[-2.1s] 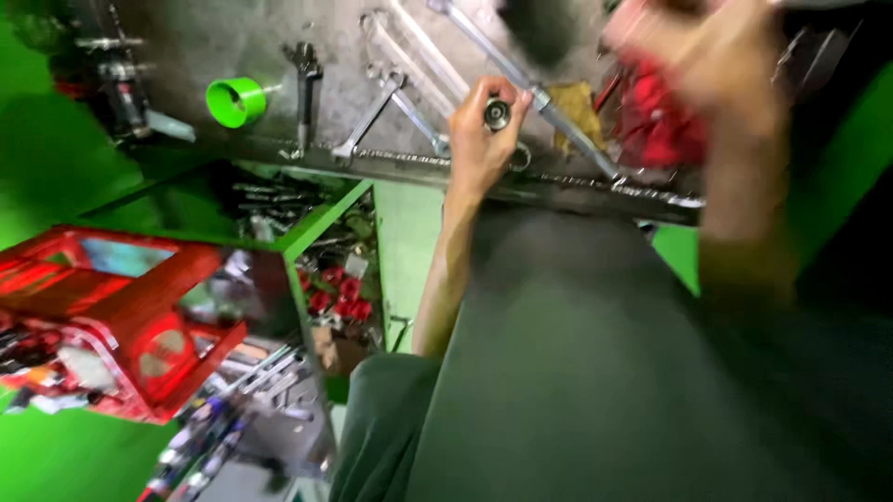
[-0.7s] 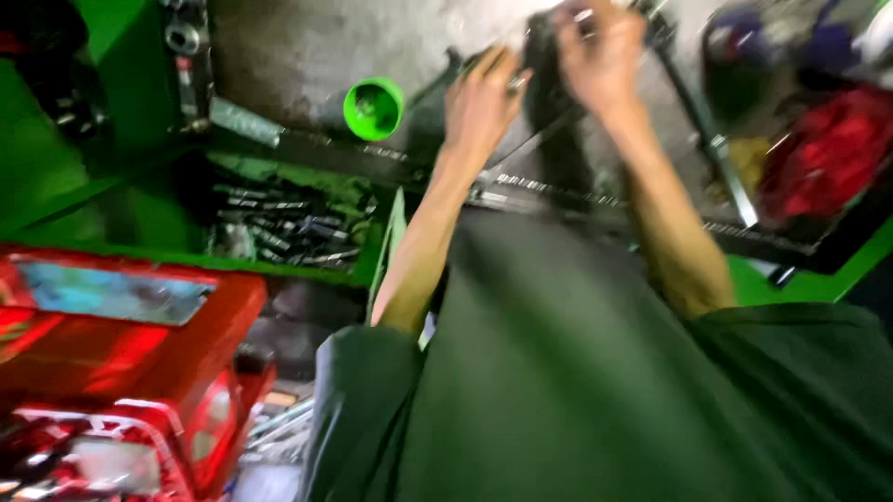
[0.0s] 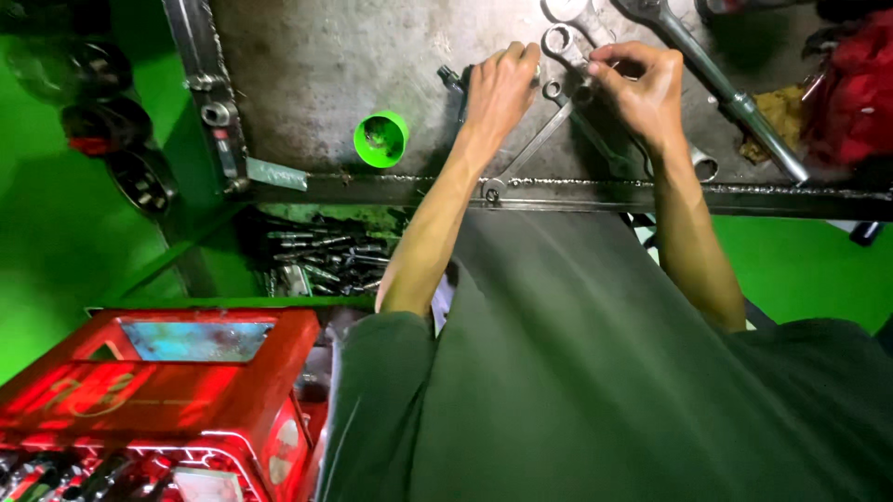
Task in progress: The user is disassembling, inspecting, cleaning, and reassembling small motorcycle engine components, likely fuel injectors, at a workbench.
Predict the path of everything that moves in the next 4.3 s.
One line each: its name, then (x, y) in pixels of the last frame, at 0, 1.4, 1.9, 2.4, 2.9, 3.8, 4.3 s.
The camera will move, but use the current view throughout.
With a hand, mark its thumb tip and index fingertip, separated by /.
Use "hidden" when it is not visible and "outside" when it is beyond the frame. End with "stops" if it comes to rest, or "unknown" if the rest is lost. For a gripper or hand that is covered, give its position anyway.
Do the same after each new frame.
silver cylindrical injector cap: (533, 81) (523, 85) (522, 87) (538, 95) (542, 104) (542, 96) (566, 85)
tiny metal injector insert: (586, 63) (579, 86) (576, 65) (553, 95) (554, 99) hidden hidden
left hand: (518, 77)/(529, 53) (574, 87)/(545, 91) (559, 78)/(539, 85) (529, 101)/(557, 77) (550, 99)/(561, 86) (538, 124)/(539, 50) (483, 116)/(471, 102)
right hand: (589, 68)/(592, 61) (575, 84)/(582, 80) (579, 74)/(578, 67) (551, 97)/(556, 87) (564, 103)/(560, 99) (534, 119)/(540, 77) (543, 99)/(550, 90)

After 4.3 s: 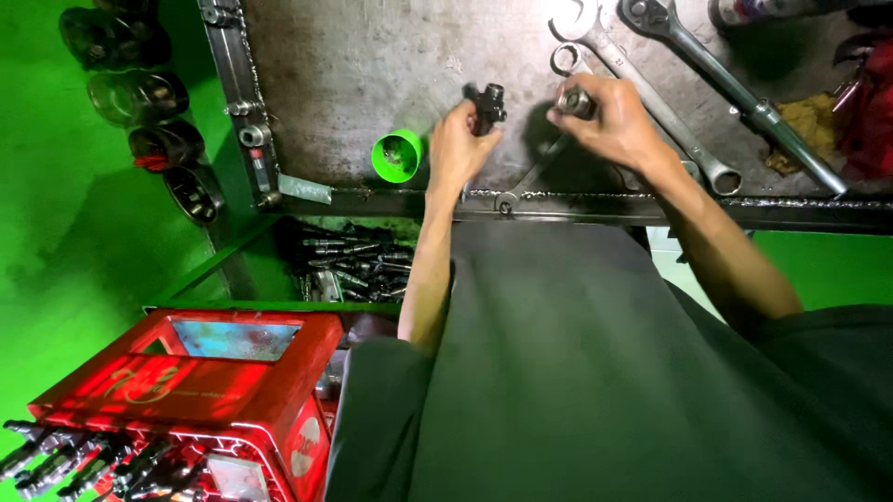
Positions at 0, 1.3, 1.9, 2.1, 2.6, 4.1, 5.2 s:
silver cylindrical injector cap: (573, 102) (585, 115) (579, 129) (577, 127) (593, 131) (577, 123) (576, 124)
black fuel injector body: (481, 123) (557, 131) (513, 147) (541, 148) (516, 148) (536, 149) (506, 143)
left hand: (495, 133)/(484, 119) (561, 144)/(552, 139) (563, 152)/(561, 117) (568, 149)/(569, 128) (566, 150)/(569, 114) (572, 114)/(560, 139) (562, 139)/(554, 108)
right hand: (551, 116)/(557, 107) (597, 106)/(604, 109) (592, 144)/(587, 129) (587, 123)/(588, 109) (585, 162)/(605, 156) (582, 121)/(603, 100) (586, 148)/(598, 140)

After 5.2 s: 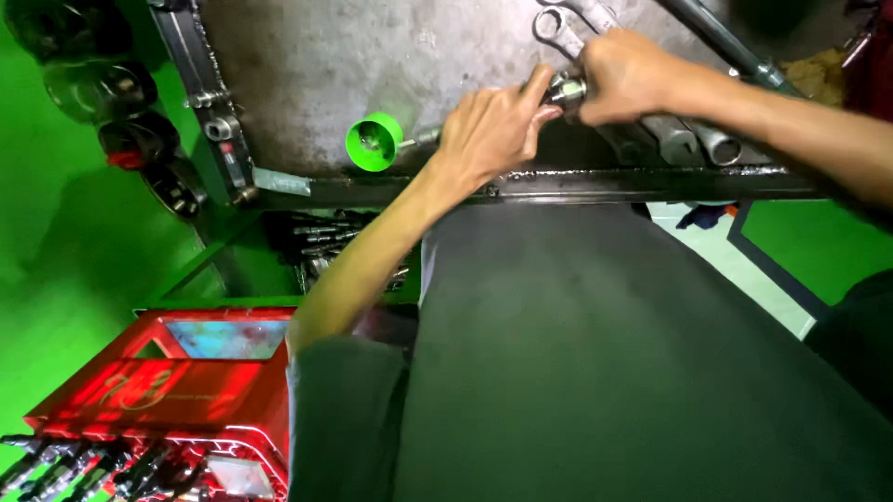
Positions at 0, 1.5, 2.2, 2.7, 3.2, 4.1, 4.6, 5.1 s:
silver cylindrical injector cap: (571, 89) (569, 101) (583, 62) (590, 94) (586, 64) (589, 75) (579, 79) (577, 67)
black fuel injector body: (491, 120) (524, 121) (516, 107) (500, 116) (531, 96) (511, 107) (529, 98) (497, 93)
left hand: (556, 108)/(545, 74) (566, 108)/(554, 131) (563, 92)/(561, 81) (560, 105)/(571, 62) (566, 76)/(553, 88) (567, 88)/(552, 54) (555, 89)/(540, 107) (541, 101)/(551, 56)
right hand: (582, 115)/(595, 105) (572, 99)/(589, 82) (582, 90)/(609, 54) (608, 102)/(624, 98) (596, 51)/(595, 50) (592, 99)/(626, 71) (575, 103)/(605, 74) (566, 99)/(599, 79)

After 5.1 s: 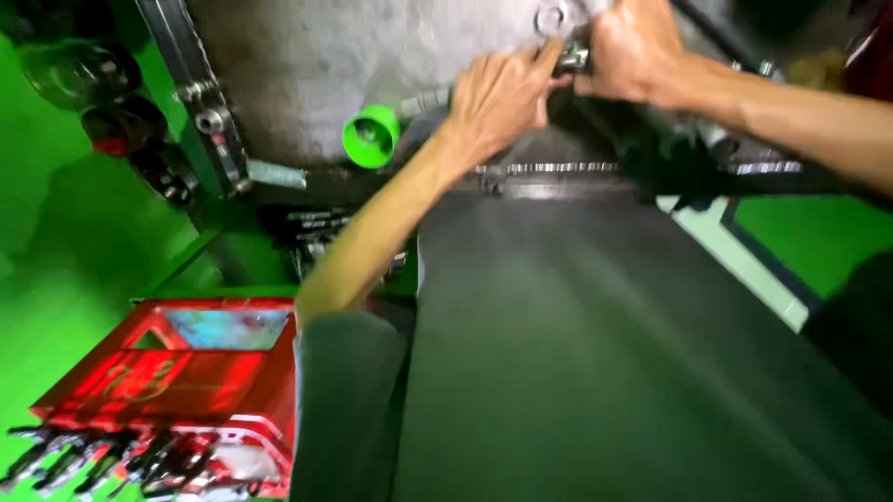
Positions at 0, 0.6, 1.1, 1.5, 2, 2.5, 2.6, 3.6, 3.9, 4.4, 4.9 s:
silver cylindrical injector cap: (576, 57) (571, 74) (566, 77) (568, 74) (585, 57) (574, 63) (574, 63) (576, 75) (589, 81) (577, 77) (577, 87)
black fuel injector body: (494, 86) (497, 103) (519, 108) (517, 100) (515, 94) (504, 103) (499, 98) (492, 102) (501, 98) (518, 110) (492, 94)
left hand: (539, 94)/(550, 48) (540, 92)/(552, 74) (554, 76)/(535, 99) (552, 86)/(547, 83) (558, 75)/(550, 45) (559, 69)/(560, 38) (554, 80)/(559, 24) (563, 98)/(544, 79) (556, 103)/(569, 59) (561, 91)/(558, 122) (532, 108)/(560, 61)
right hand: (565, 91)/(598, 71) (582, 99)/(613, 78) (568, 85)/(577, 60) (586, 74)/(596, 55) (589, 74)/(595, 62) (588, 79)/(606, 49) (583, 82)/(615, 69) (580, 97)/(612, 83) (578, 125)/(600, 113) (568, 88)/(553, 54) (576, 118)/(570, 116)

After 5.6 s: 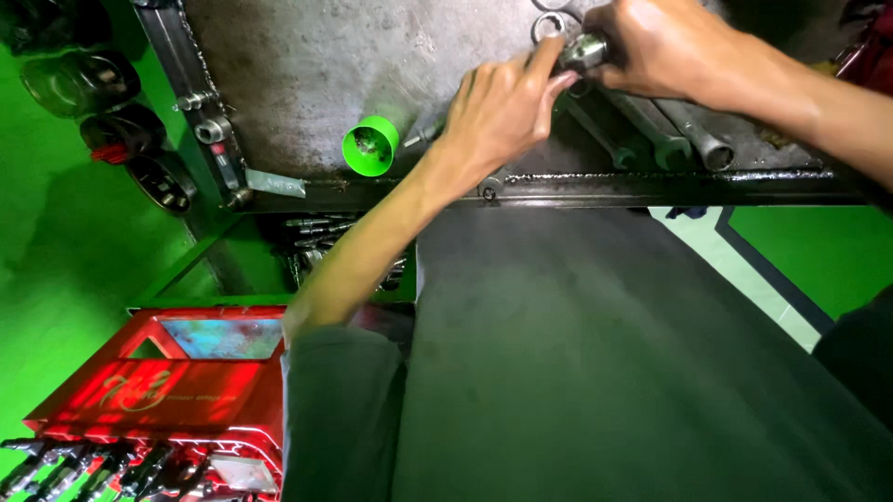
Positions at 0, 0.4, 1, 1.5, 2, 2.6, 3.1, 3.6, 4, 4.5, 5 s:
silver cylindrical injector cap: (590, 50) (581, 61) (585, 69) (606, 57) (574, 73) (595, 71) (574, 70) (579, 43) (583, 39) (581, 56) (591, 24)
black fuel injector body: (505, 95) (527, 91) (527, 96) (507, 75) (521, 120) (503, 80) (513, 118) (504, 85) (524, 71) (497, 89) (510, 71)
left hand: (565, 78)/(559, 37) (567, 57)/(556, 72) (564, 77)/(571, 43) (561, 87)/(588, 32) (571, 54)/(571, 100) (538, 83)/(571, 39) (567, 56)/(577, 105) (565, 55)/(546, 43) (575, 50)/(557, 57) (538, 70)/(557, 43) (558, 42)/(556, 12)
right hand: (597, 71)/(601, 46) (593, 61)/(612, 39) (604, 85)/(603, 43) (597, 99)/(586, 90) (621, 36)/(607, 43) (593, 101)/(596, 108) (566, 15)/(605, 43) (595, 43)/(631, 31) (597, 14)/(621, 21) (592, 67)/(617, 44) (602, 38)/(621, 25)

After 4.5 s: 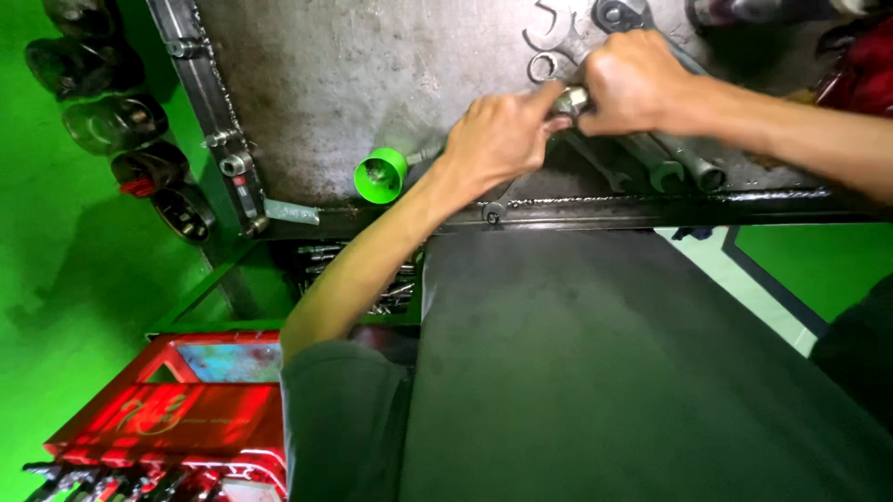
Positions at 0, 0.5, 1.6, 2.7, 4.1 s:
silver cylindrical injector cap: (575, 100) (582, 73) (584, 78) (595, 105) (587, 100)
black fuel injector body: (500, 131) (510, 117) (506, 114) (507, 124) (495, 117)
left hand: (536, 114)/(552, 91) (552, 92)/(549, 66) (559, 96)/(558, 76) (539, 125)/(576, 82) (562, 110)/(564, 80)
right hand: (586, 110)/(607, 89) (593, 85)/(610, 74) (601, 100)/(624, 87) (603, 120)/(625, 111) (588, 120)/(610, 112)

